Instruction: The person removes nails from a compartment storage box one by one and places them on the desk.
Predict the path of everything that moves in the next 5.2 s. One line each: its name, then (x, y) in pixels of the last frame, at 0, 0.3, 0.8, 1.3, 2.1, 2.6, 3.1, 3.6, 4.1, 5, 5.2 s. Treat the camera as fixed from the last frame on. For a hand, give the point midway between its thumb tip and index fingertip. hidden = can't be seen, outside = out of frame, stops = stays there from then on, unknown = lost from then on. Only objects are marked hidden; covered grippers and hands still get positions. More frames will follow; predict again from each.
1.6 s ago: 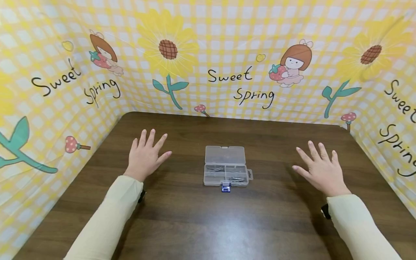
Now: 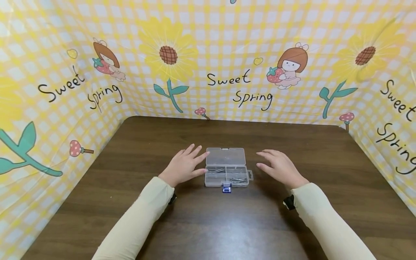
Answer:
silver metal nail: hidden hidden hidden hidden hidden hidden hidden (241, 173) (251, 167) (264, 161) (264, 162)
left hand: (201, 162) (204, 166) (206, 172) (205, 173) stops
right hand: (249, 158) (235, 161) (228, 175) (229, 178) (232, 180) (232, 180) (233, 178) (238, 174) (250, 167) (259, 161) (259, 162)

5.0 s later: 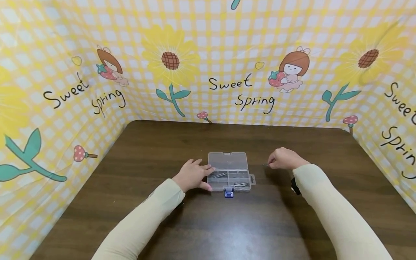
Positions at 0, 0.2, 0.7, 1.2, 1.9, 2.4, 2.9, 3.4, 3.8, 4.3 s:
right hand: (261, 165) (261, 166) (264, 167) (263, 166) (243, 169) (235, 182) (234, 184) (236, 183) stops

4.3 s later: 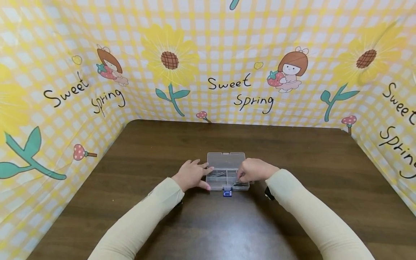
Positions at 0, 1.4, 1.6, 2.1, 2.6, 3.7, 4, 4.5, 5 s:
silver metal nail: (236, 181) (266, 169) (265, 170) (265, 172) (264, 172) (264, 172) hidden hidden hidden
right hand: (234, 179) (262, 169) (262, 170) (261, 171) (261, 171) (259, 171) (254, 170) (248, 171) (237, 177)

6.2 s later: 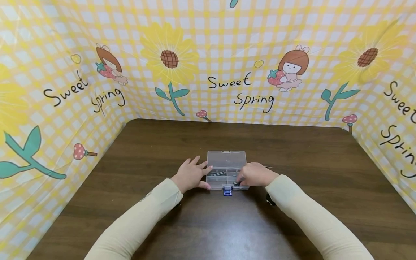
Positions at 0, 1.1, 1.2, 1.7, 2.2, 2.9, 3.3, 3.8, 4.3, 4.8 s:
silver metal nail: hidden hidden hidden hidden (235, 180) (248, 176) (258, 173) (270, 175) (269, 177) (268, 178)
right hand: (232, 183) (234, 183) (234, 184) (235, 181) (234, 180) (246, 174) (257, 172) (268, 173) (267, 176) (265, 177)

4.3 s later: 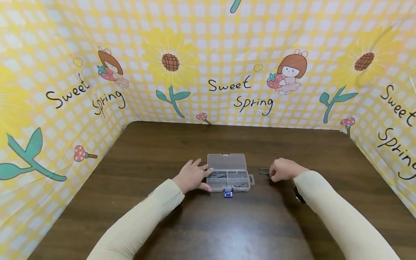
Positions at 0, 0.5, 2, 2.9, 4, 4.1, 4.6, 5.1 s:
right hand: (266, 178) (265, 178) (251, 174) (232, 180) (232, 185) (233, 185) (234, 184) (237, 183)

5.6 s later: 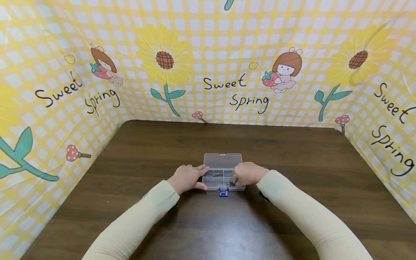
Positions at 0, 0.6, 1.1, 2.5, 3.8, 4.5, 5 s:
silver metal nail: hidden hidden hidden (248, 178) (263, 183) stops
right hand: (232, 181) (233, 179) (233, 179) (247, 177) (259, 183) stops

